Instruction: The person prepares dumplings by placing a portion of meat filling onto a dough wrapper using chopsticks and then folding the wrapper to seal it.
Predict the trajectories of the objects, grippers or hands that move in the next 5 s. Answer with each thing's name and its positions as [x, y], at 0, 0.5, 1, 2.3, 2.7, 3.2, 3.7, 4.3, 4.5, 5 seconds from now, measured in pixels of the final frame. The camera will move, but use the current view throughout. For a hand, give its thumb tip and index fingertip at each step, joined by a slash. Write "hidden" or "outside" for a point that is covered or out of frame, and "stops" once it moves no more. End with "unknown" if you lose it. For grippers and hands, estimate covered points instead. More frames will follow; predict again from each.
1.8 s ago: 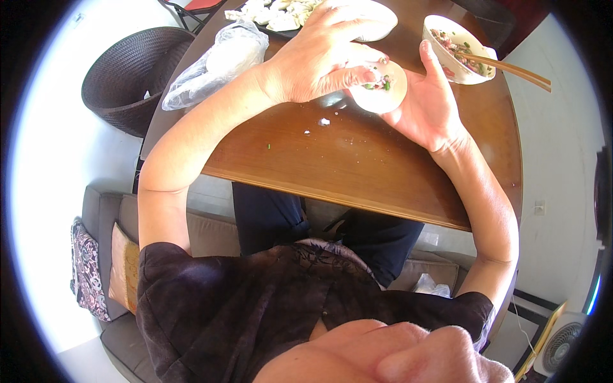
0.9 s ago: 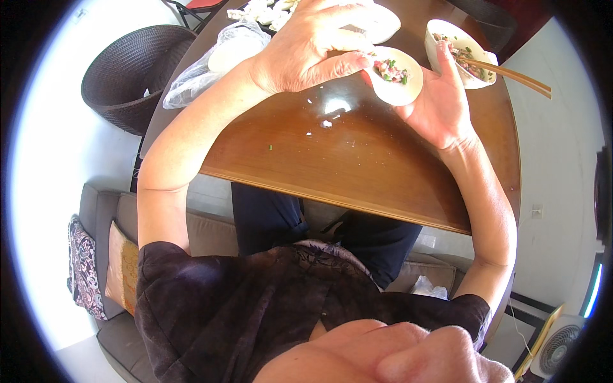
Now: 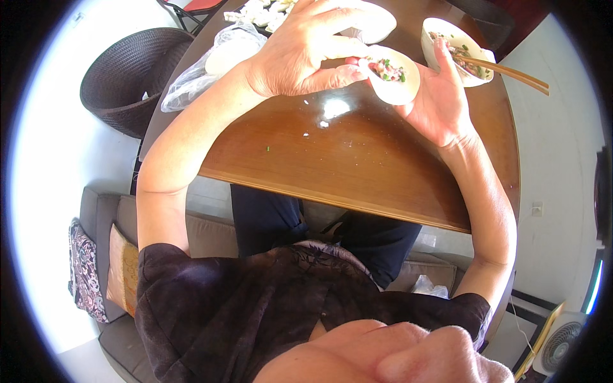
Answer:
dumpling wrapper with meat filling: [393, 75] [401, 80] [390, 72] [384, 72] [406, 57] [403, 56] [394, 64] [379, 66] [382, 55] [381, 47]
left hand: [369, 79]/[374, 44] [380, 96]/[394, 81] [374, 65]/[369, 50] [383, 62]/[385, 44] [384, 54]/[385, 44] [382, 52]/[378, 37] [382, 61]/[379, 48] [384, 75]/[382, 52] [372, 52]/[378, 45] [367, 36]/[375, 36]
right hand: [443, 41]/[377, 49] [444, 42]/[378, 43] [421, 65]/[374, 46] [388, 70]/[381, 58] [417, 57]/[404, 43] [420, 57]/[404, 43] [406, 59]/[393, 49] [400, 65]/[386, 56] [412, 55]/[402, 37] [400, 62]/[397, 58]

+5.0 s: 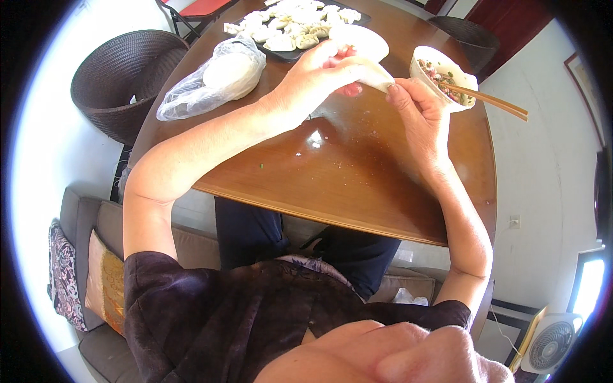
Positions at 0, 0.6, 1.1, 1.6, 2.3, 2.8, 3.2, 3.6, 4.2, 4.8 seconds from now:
dumpling wrapper with meat filling: [374, 75] [364, 80] [365, 86] [369, 90] [368, 92] [370, 91] [370, 96] [372, 98] [372, 99] [378, 99]
left hand: [363, 65]/[370, 64] [367, 81]/[370, 79] [371, 89]/[368, 86] [371, 98]/[371, 92] [370, 93]/[372, 84] [370, 95]/[377, 88] [372, 89]/[375, 83] [371, 98]/[378, 89] [372, 95]/[376, 85] [370, 90]/[377, 83]
right hand: [390, 89]/[387, 85] [385, 94]/[386, 79] [384, 101]/[390, 73] [385, 100]/[395, 71] [380, 105]/[394, 74] [383, 101]/[407, 63] [384, 104]/[398, 67] [386, 101]/[413, 59] [383, 103]/[405, 66] [389, 99]/[410, 64]

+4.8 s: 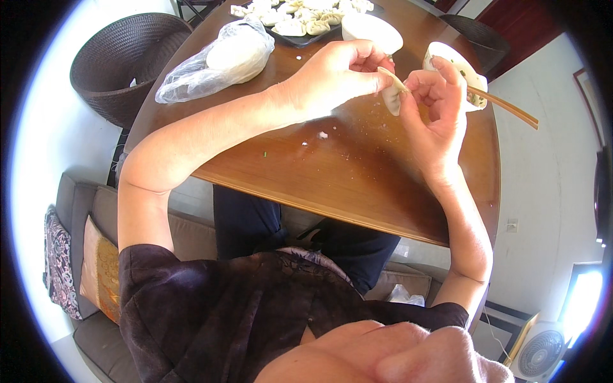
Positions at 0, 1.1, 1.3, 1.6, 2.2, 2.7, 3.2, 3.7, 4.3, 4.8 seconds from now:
dumpling wrapper with meat filling: [393, 92] [390, 96] [390, 97] [395, 98] [389, 99] [388, 73] [376, 67] outside outside hidden
left hand: [385, 82]/[392, 75] [386, 81]/[391, 77] [388, 85]/[394, 80] [390, 91]/[395, 84] [390, 93]/[390, 85] [385, 81]/[394, 54] [384, 83]/[393, 56] [338, 6]/outside outside [294, 0]/[293, 0]
right hand: [403, 92]/[428, 59] [402, 96]/[426, 60] [399, 96]/[427, 60] [404, 95]/[431, 58] [401, 93]/[419, 62] [402, 88]/[429, 50] [405, 85]/[424, 51] [402, 97]/[400, 75] [395, 99]/[388, 91] [396, 105]/[388, 97]

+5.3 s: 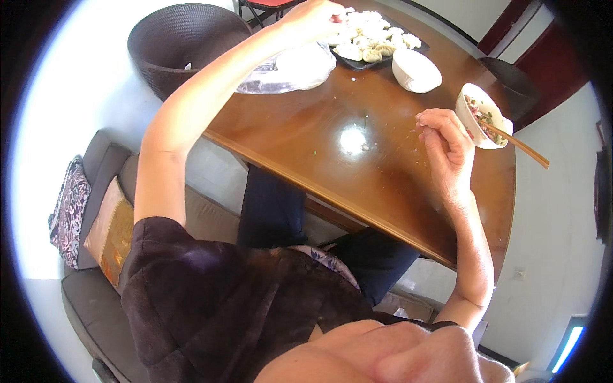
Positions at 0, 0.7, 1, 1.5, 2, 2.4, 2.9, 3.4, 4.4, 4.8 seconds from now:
round white dough wrapper: [301, 62] [301, 62] [301, 62] [303, 57] [384, 97] [403, 121] [390, 154] [400, 154] [397, 123] [401, 133]
pair of wooden chopsticks: [514, 142] [514, 142] [514, 142] [514, 142] [514, 142] [514, 142] [514, 142] [514, 142] [514, 142] [513, 127]
left hand: [341, 27]/[341, 22] [293, 53]/[299, 49] [290, 53]/[289, 46] [286, 43]/[283, 39] [381, 75]/[381, 68] [417, 113]/[406, 103] [399, 142]/[409, 125] [401, 172]/[413, 161] [399, 111]/[406, 118] [401, 128]/[404, 134]
right hand: [428, 131]/[423, 123] [403, 136]/[398, 128] [394, 139]/[390, 132] [405, 116]/[400, 108] [412, 111]/[410, 91] [407, 112]/[397, 108] [396, 147]/[389, 148] [406, 147]/[405, 141] [518, 138]/[513, 161] [516, 119]/[509, 118]

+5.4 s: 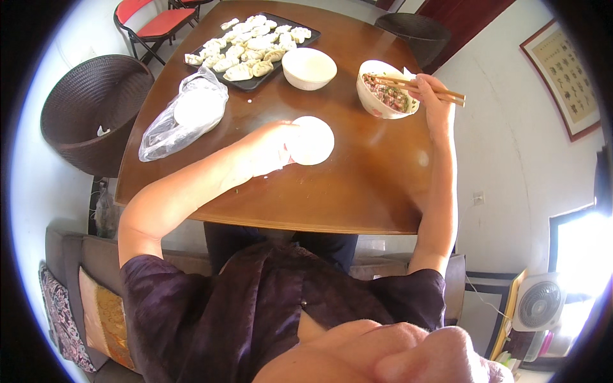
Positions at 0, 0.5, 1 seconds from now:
right hand: [422, 80]/[418, 75] [424, 89]/[420, 84] [438, 90]/[434, 86]

